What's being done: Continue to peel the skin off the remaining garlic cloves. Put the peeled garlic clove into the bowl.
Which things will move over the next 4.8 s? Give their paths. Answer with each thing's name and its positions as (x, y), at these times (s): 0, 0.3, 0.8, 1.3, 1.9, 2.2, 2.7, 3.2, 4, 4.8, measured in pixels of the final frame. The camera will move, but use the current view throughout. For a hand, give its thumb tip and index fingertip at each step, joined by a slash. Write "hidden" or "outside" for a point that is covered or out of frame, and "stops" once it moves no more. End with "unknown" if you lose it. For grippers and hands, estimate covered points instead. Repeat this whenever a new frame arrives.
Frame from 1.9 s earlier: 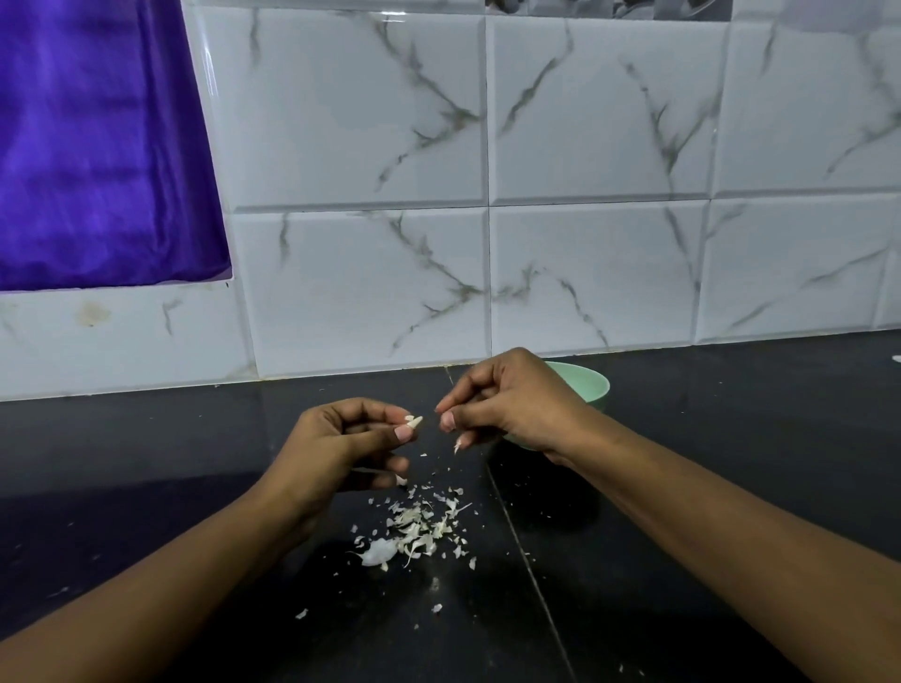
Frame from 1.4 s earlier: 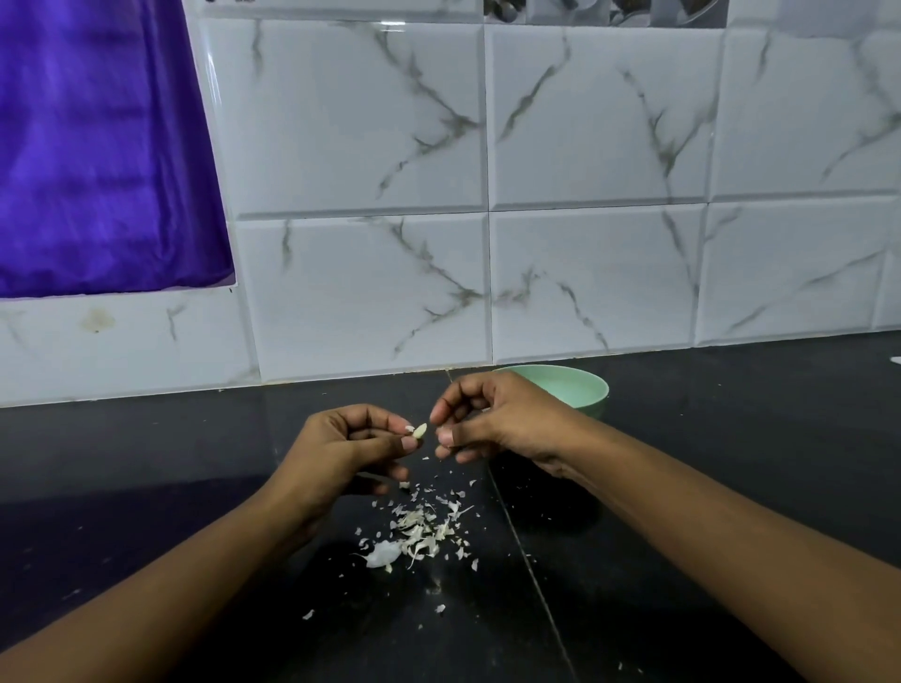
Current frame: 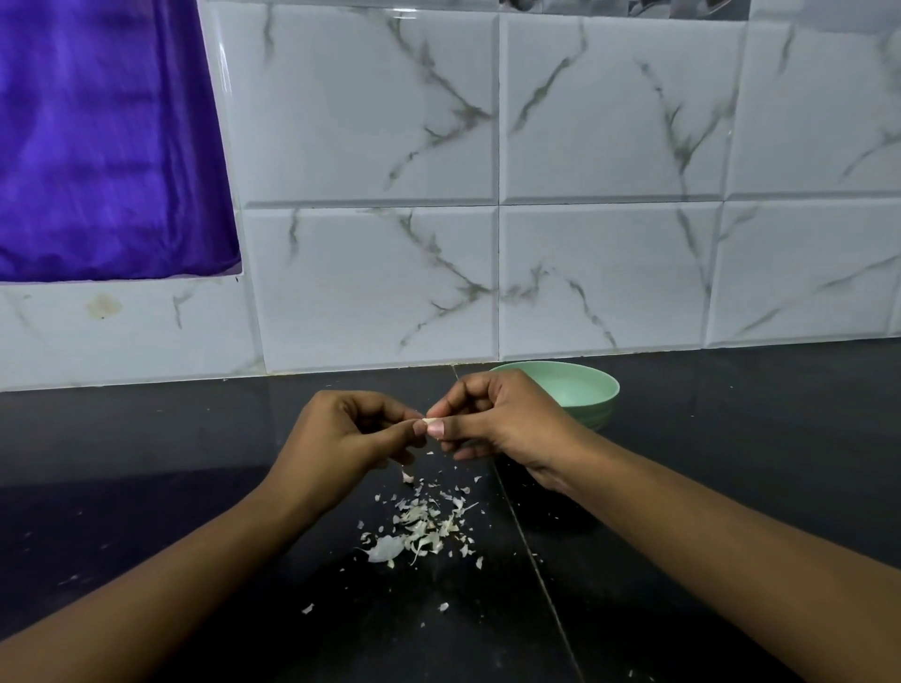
garlic clove: (428, 423) (420, 419) (423, 423) (425, 420) (445, 415) (438, 423) (414, 421) (421, 422) hidden hidden
left hand: (422, 425)/(424, 428) (417, 423)/(420, 430) (416, 423)/(418, 432) (412, 422)/(414, 434) (431, 463)/(416, 453) (429, 426)/(438, 422) (412, 420)/(422, 420) (420, 424)/(421, 429) (387, 434)/(400, 421) (406, 443)/(371, 471)
right hand: (424, 433)/(429, 421) (422, 423)/(426, 419) (423, 424)/(422, 417) (424, 410)/(426, 426) (435, 403)/(429, 434) (426, 410)/(425, 441) (456, 431)/(442, 428) (436, 444)/(429, 398) (541, 326)/(520, 312) (407, 468)/(401, 460)

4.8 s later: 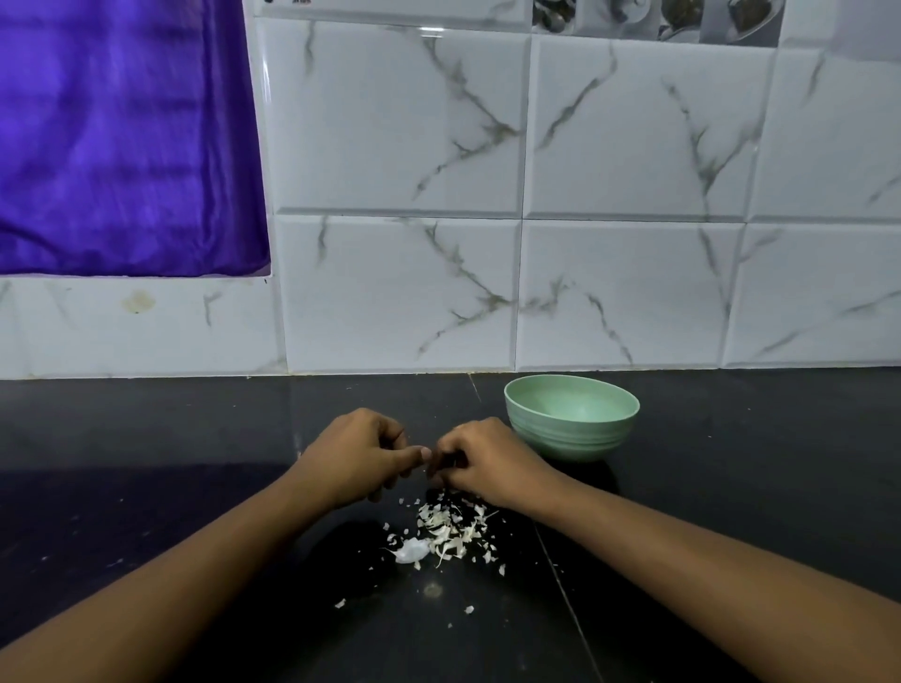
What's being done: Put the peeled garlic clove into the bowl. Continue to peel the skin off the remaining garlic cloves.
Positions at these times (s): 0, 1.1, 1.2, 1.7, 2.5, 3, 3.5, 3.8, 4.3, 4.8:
small garlic clove: hidden (474, 471) (468, 472) (463, 455) (453, 417) (454, 423) (454, 416) (435, 413) (451, 419) (457, 426)
left hand: (431, 450)/(398, 475) (432, 455)/(435, 452) (433, 454)/(434, 453) (437, 472)/(441, 451) (448, 427)/(452, 414) (454, 434)/(452, 427) (454, 423)/(452, 421) (433, 424)/(429, 420) (446, 428)/(450, 431) (451, 431)/(453, 435)
right hand: (431, 474)/(424, 466) (475, 465)/(467, 464) (468, 465)/(462, 461) (467, 461)/(461, 460) (450, 424)/(453, 415) (447, 420)/(451, 426) (445, 439)/(456, 443) (469, 427)/(464, 419) (452, 422)/(447, 416) (456, 431)/(471, 432)

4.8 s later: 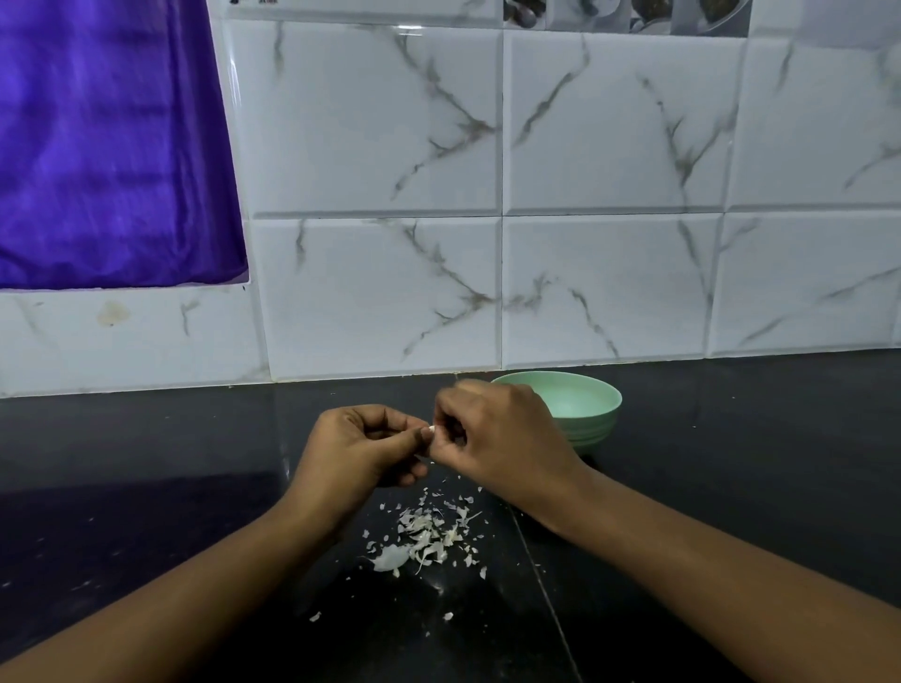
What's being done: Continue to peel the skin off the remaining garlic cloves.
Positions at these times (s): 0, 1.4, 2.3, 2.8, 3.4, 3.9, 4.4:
small garlic clove: (431, 428) (432, 423) (431, 436) (438, 430) (453, 431) (447, 435) (436, 436)
left hand: (428, 433)/(430, 437) (432, 427)/(429, 441) (427, 435)/(432, 446) (408, 421)/(415, 442) (398, 463)/(421, 475) (442, 465)/(440, 449) (435, 442)/(435, 445)
right hand: (432, 433)/(447, 433) (451, 424)/(447, 421) (435, 442)/(429, 430) (433, 438)/(432, 418) (449, 427)/(434, 430) (444, 436)/(444, 432) (430, 426)/(433, 434)

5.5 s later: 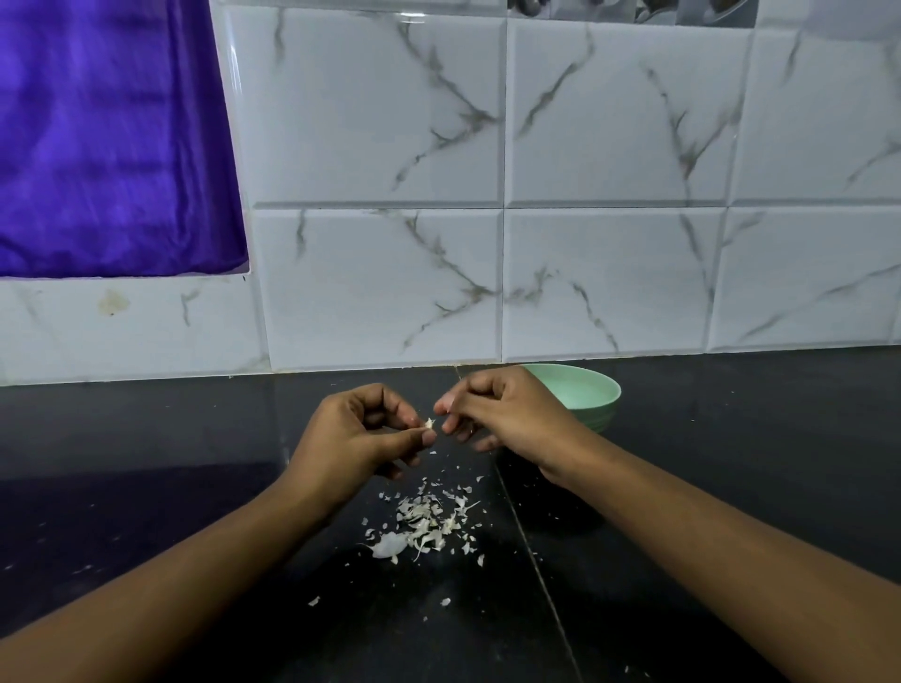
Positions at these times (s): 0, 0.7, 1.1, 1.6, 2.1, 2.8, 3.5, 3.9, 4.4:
small garlic clove: (429, 424) (431, 428) (444, 438) (449, 431) (437, 423) (438, 429) (434, 420) (428, 409) (422, 416)
left hand: (433, 440)/(410, 427) (436, 435)/(406, 428) (449, 445)/(428, 440) (458, 436)/(415, 429) (439, 434)/(406, 417) (439, 438)/(408, 419) (432, 427)/(432, 408) (424, 413)/(430, 410) (419, 413)/(421, 418)
right hand: (441, 389)/(432, 407) (428, 416)/(431, 433) (446, 430)/(444, 446) (449, 425)/(459, 435) (454, 428)/(446, 409) (436, 432)/(437, 418) (432, 422)/(435, 411) (451, 397)/(452, 392) (432, 409)/(437, 399)

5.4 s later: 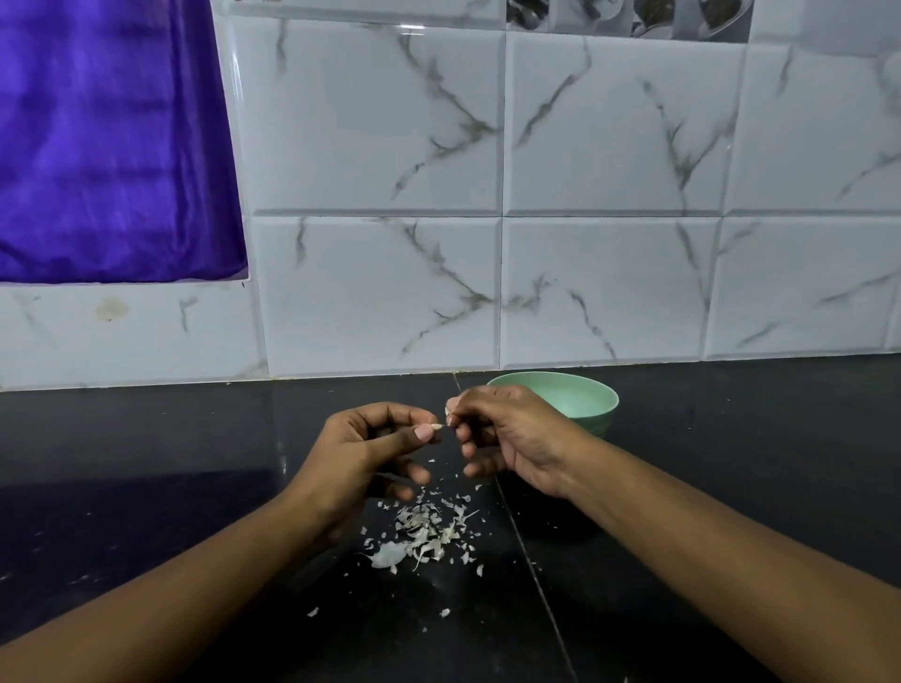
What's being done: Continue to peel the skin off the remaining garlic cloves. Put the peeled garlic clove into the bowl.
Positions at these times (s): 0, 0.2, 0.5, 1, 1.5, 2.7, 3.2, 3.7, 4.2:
left hand: (435, 435)/(437, 426) (427, 436)/(424, 424) (424, 438)/(421, 427) (425, 439)/(425, 434) (413, 428)/(417, 407) (420, 454)/(423, 438) (415, 439)/(422, 431) (422, 447)/(431, 439) (414, 433)/(431, 421)
right hand: (440, 403)/(449, 420) (453, 416)/(473, 402) (481, 393)/(460, 415) (441, 448)/(435, 424) (441, 433)/(438, 419) (450, 451)/(432, 419) (456, 423)/(433, 403) (437, 422)/(434, 394) (513, 350)/(504, 332)

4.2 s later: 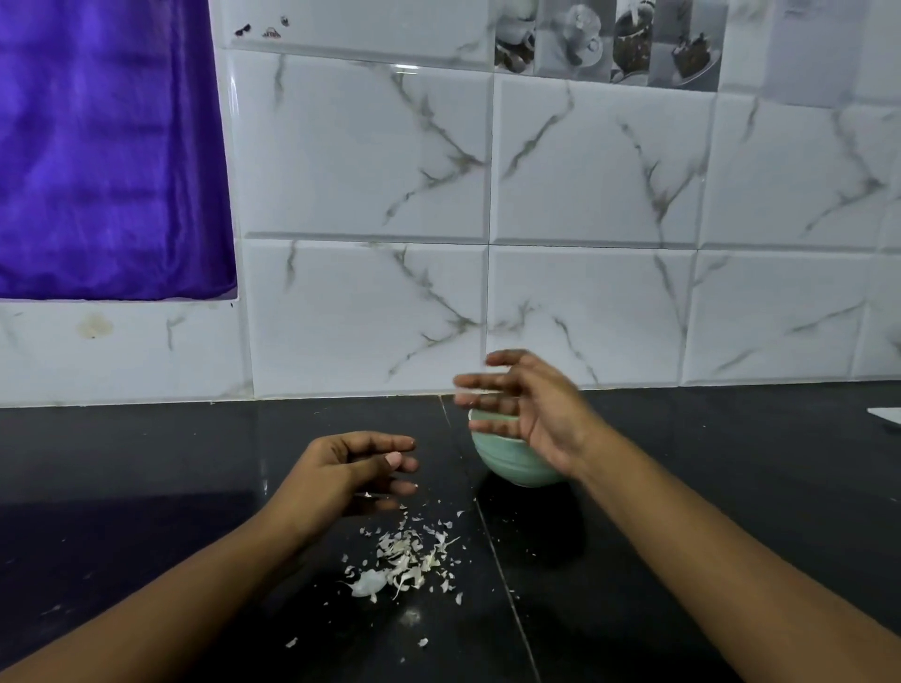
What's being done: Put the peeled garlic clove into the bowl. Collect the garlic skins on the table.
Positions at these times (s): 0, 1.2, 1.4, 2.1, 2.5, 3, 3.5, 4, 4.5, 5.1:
left hand: (398, 460)/(415, 448) (437, 463)/(416, 508) (431, 486)/(454, 485) (442, 486)/(435, 416) (404, 481)/(439, 438) (382, 473)/(411, 422) (415, 475)/(376, 503) (435, 484)/(410, 483) (366, 505)/(385, 417) (379, 512)/(344, 475)
right hand: (496, 379)/(486, 362) (452, 468)/(406, 475) (452, 462)/(423, 482) (455, 383)/(418, 453) (448, 417)/(438, 434) (469, 497)/(412, 446) (421, 472)/(439, 482) (473, 395)/(409, 494) (465, 483)/(439, 448) (431, 480)/(431, 475)

